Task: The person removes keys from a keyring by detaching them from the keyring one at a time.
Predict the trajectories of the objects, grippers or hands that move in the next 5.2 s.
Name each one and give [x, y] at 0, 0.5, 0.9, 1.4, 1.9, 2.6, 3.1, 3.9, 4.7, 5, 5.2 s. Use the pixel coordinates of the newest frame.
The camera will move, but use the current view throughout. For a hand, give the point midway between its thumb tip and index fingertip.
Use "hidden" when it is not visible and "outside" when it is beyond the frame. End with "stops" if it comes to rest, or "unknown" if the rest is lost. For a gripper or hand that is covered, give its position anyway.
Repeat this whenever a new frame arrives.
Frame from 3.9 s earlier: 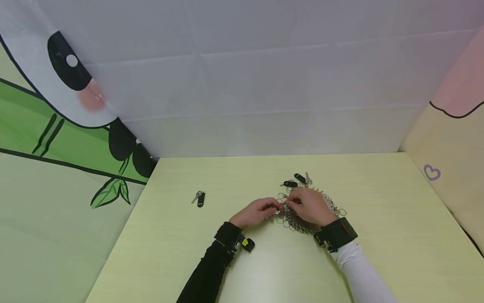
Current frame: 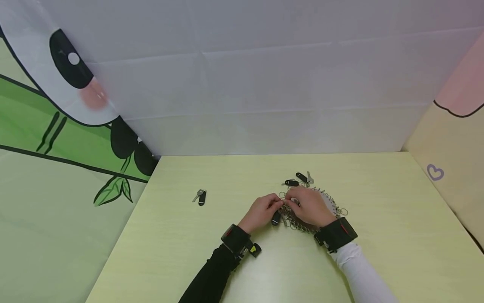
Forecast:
round metal key organizer disc with many small rings: [309, 210] [311, 204] [313, 198] [314, 198] [312, 201] [309, 205] [309, 205] [311, 200] stops
silver key with black label tag: [278, 217] [281, 212] [281, 205] [279, 206] [279, 205] [252, 192] [221, 181] [226, 180] stops
left hand: [276, 203] [280, 202] [281, 199] [280, 198] [280, 200] [252, 183] [213, 174] [222, 182] [249, 188] [266, 198] [273, 201]

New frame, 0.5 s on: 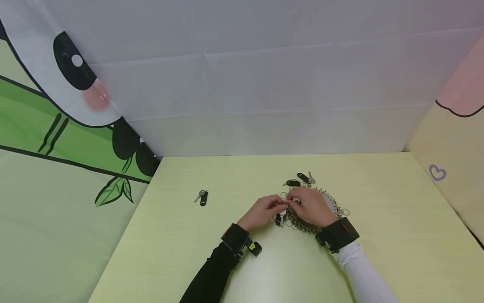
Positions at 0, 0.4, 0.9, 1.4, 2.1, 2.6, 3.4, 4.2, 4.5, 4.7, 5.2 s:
silver key with black label tag: [280, 218] [280, 211] [278, 211] [278, 211] [251, 196] [220, 184] [226, 183] stops
left hand: [279, 207] [280, 205] [280, 204] [279, 206] [251, 187] [213, 177] [222, 184] [248, 192] [265, 203] [272, 206] [273, 210]

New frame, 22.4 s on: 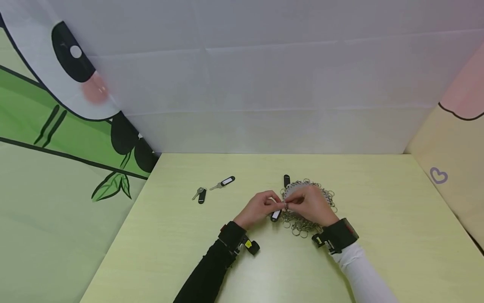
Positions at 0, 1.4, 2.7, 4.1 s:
silver key with black label tag: [277, 214] [232, 191] [233, 197] [228, 198]
silver key with black label tag: [287, 180] [287, 180] [287, 180] [269, 197]
left hand: [276, 205] [229, 187] [232, 189] [265, 200]
right hand: [279, 203] [279, 206] [282, 200] [285, 213]

